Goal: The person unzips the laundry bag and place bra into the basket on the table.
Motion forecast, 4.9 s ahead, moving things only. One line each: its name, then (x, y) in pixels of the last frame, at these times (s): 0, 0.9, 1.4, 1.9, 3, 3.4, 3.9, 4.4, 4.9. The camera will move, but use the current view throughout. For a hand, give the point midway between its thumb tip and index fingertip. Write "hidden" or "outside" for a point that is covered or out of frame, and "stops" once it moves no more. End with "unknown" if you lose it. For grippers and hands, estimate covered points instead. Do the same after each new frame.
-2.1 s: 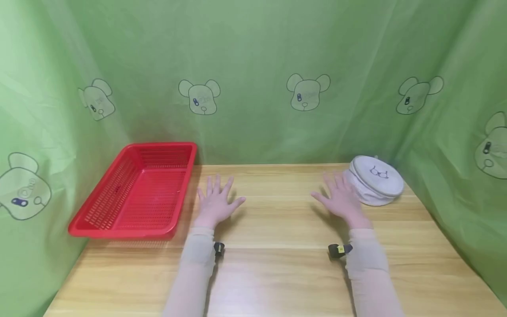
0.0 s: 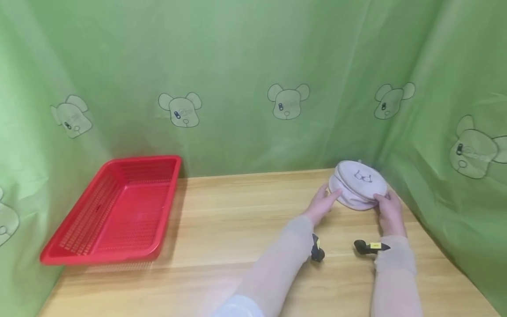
round white mesh laundry bag: (358, 183) (354, 183) (351, 183) (344, 184) (313, 187) (301, 189) (285, 195) (269, 201) (259, 206)
left hand: (344, 185) (346, 187) (344, 187) (340, 187) (309, 194) (298, 198) (282, 205) (267, 215) (259, 219)

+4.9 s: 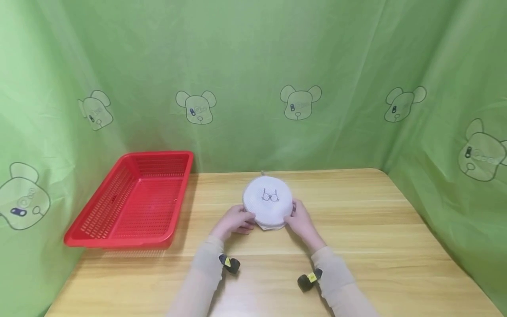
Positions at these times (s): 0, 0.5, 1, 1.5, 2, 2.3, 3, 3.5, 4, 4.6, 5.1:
left hand: (267, 214) (262, 218) (255, 212) (247, 192) (254, 179) (257, 173) (268, 173) (269, 175) (267, 179) (263, 184) (261, 186)
right hand: (301, 208) (296, 209) (298, 207) (302, 196) (300, 198) (297, 200) (297, 201) (297, 201) (300, 198) stops

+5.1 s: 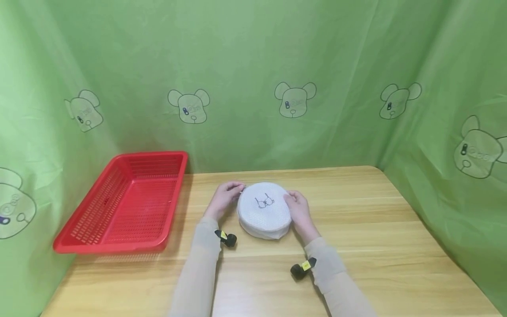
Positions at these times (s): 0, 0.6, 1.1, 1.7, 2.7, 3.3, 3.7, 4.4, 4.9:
round white mesh laundry bag: (265, 209) (264, 208) (267, 207) (267, 207) (268, 207) (269, 206) (270, 205) stops
right hand: (297, 194) (298, 192) (301, 192) (301, 192) (302, 192) (304, 192) (305, 191) (307, 191) (309, 192)

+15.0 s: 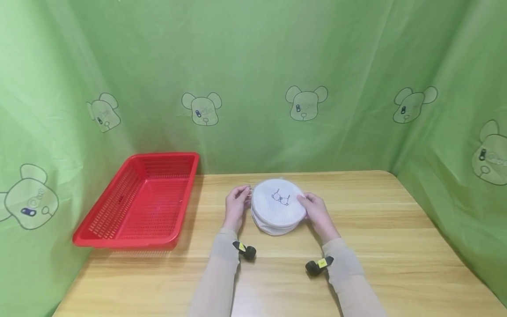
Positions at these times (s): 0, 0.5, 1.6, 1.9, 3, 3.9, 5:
left hand: (262, 187) (261, 188) (263, 190) (264, 192) (265, 198) (266, 198) (265, 191)

